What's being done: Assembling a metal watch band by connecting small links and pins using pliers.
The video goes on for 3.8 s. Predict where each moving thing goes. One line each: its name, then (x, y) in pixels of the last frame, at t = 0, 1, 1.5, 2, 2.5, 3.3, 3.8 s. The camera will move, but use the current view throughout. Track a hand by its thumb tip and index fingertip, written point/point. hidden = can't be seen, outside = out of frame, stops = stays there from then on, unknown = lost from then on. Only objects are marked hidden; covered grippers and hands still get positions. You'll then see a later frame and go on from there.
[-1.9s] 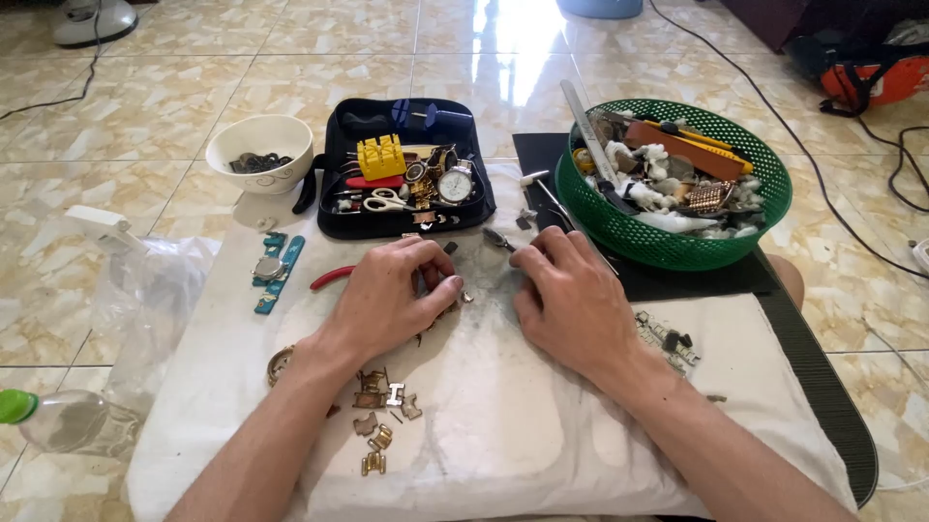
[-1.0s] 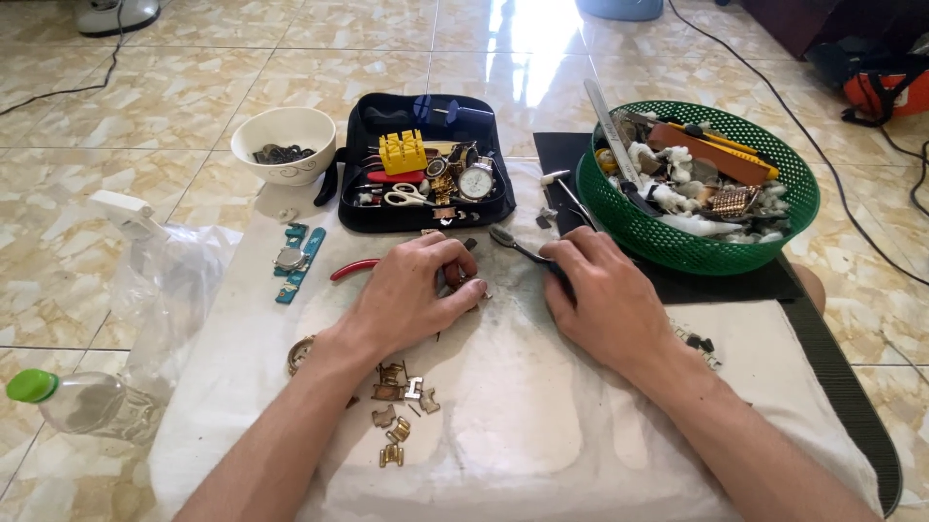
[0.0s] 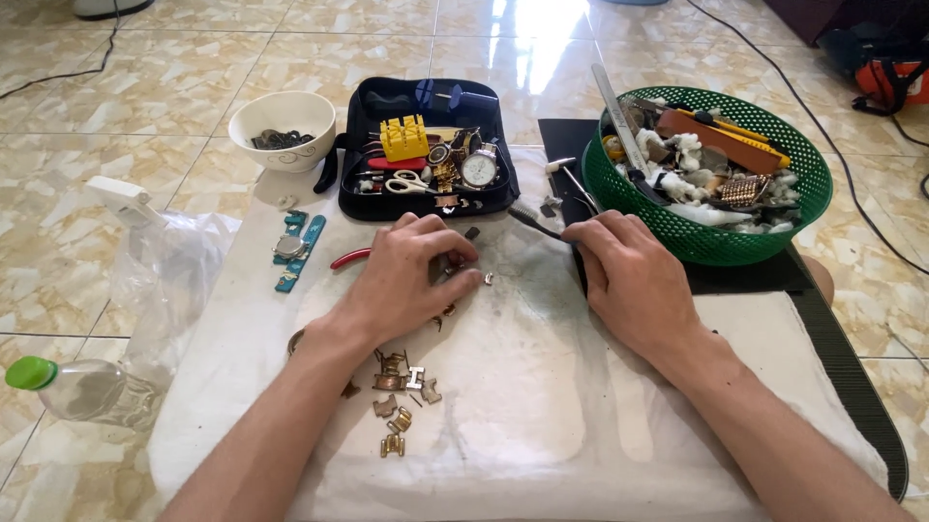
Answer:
blue toothbrush: (584, 248) (592, 250) (621, 267) stops
small dark metal watch link: (472, 233) (472, 233) (484, 237) (496, 240) stops
left hand: (474, 276)/(476, 262) (435, 233)/(445, 228) (464, 228)/(463, 223) (473, 240)/(480, 231) (464, 265)/(465, 253) (486, 245)/(494, 235) (491, 262)/(496, 240)
right hand: (584, 244)/(563, 237) (567, 250)/(559, 238) (518, 252)/(503, 242) (511, 248)/(499, 236) (513, 259)/(505, 247) (512, 251)/(500, 236) (512, 250)/(502, 237)

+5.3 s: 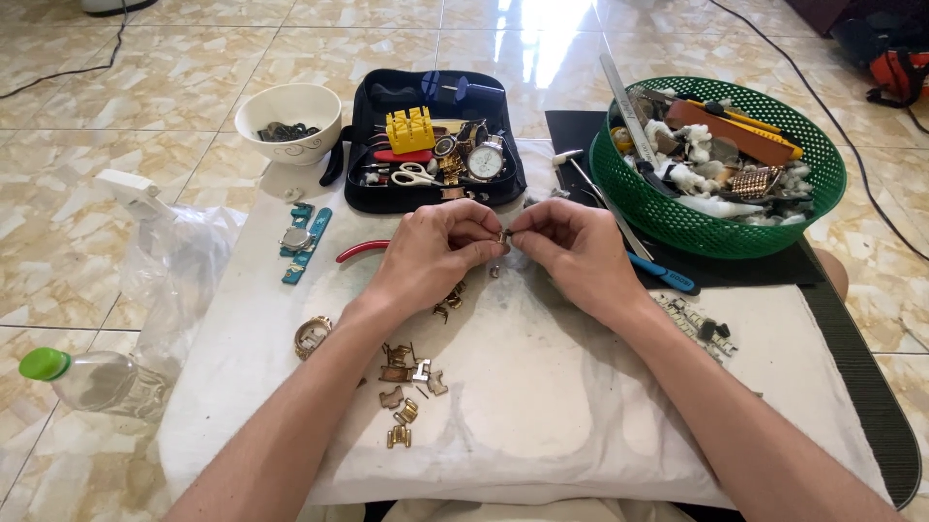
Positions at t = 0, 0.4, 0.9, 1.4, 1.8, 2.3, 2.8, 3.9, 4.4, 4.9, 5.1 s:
right hand: (519, 242)/(511, 232) (518, 242)/(508, 233) (516, 250)/(508, 241) (517, 246)/(509, 236) (517, 246)/(507, 233) (517, 246)/(507, 235) (520, 244)/(510, 232) (517, 245)/(530, 226) (517, 243)/(533, 228) (517, 250)/(535, 242) (517, 251)/(537, 242)

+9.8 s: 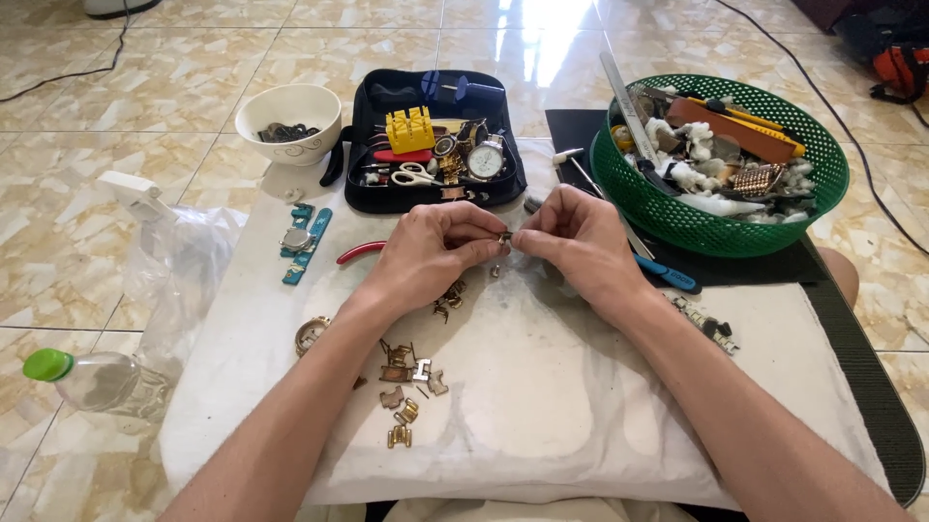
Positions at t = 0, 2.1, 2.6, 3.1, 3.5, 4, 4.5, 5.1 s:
dark red cloth: hidden hidden hidden (878, 297) (705, 282) (698, 282) (699, 303) (698, 303)

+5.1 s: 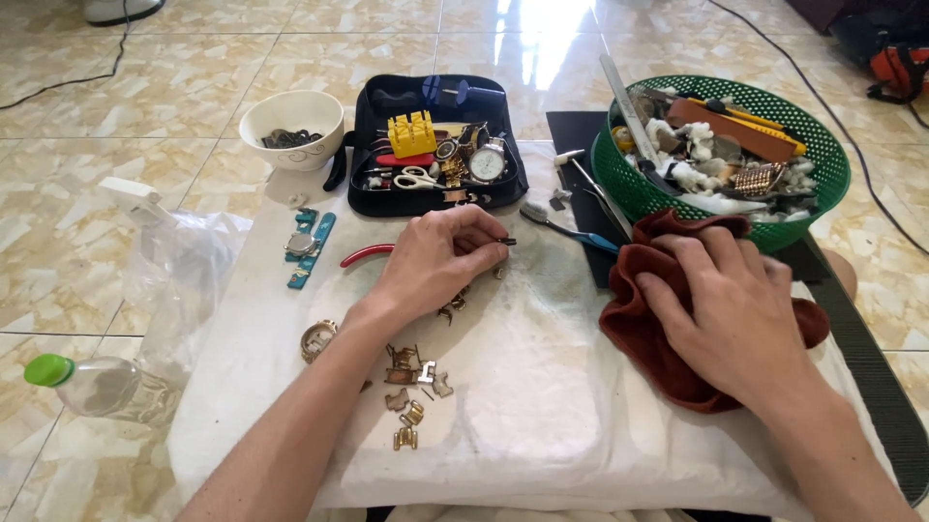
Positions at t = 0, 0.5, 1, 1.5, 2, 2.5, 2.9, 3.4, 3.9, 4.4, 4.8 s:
small dark metal watch link: (509, 241) (512, 235) (527, 213) (506, 225) (508, 223) (504, 227) stops
left hand: (502, 256)/(506, 242) (500, 250)/(506, 234) (498, 243)/(505, 220) (495, 240)/(506, 216) (500, 240)/(506, 223) (495, 232)/(497, 211) (493, 234)/(499, 222) stops
right hand: (644, 282)/(660, 241) (531, 237)/(525, 220) (536, 211)/(527, 214) (515, 224)/(509, 225) (514, 224)/(513, 212) (511, 230)/(505, 211) stops

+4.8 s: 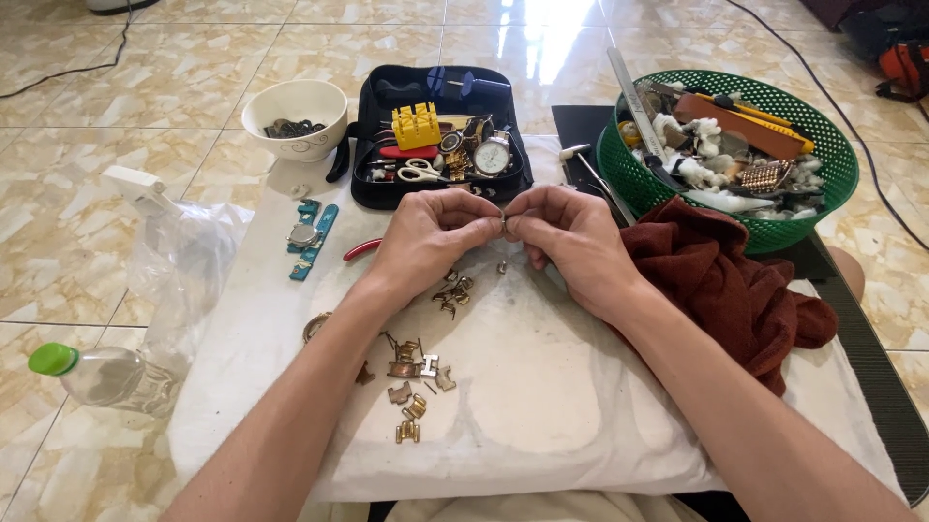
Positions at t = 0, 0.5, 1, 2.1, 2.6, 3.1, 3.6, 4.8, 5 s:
left hand: (497, 229)/(501, 213) (495, 233)/(502, 218) (495, 228)/(499, 217) (441, 221)/(449, 219) (427, 201)/(437, 197) (482, 204)/(487, 191) (501, 231)/(503, 215) stops

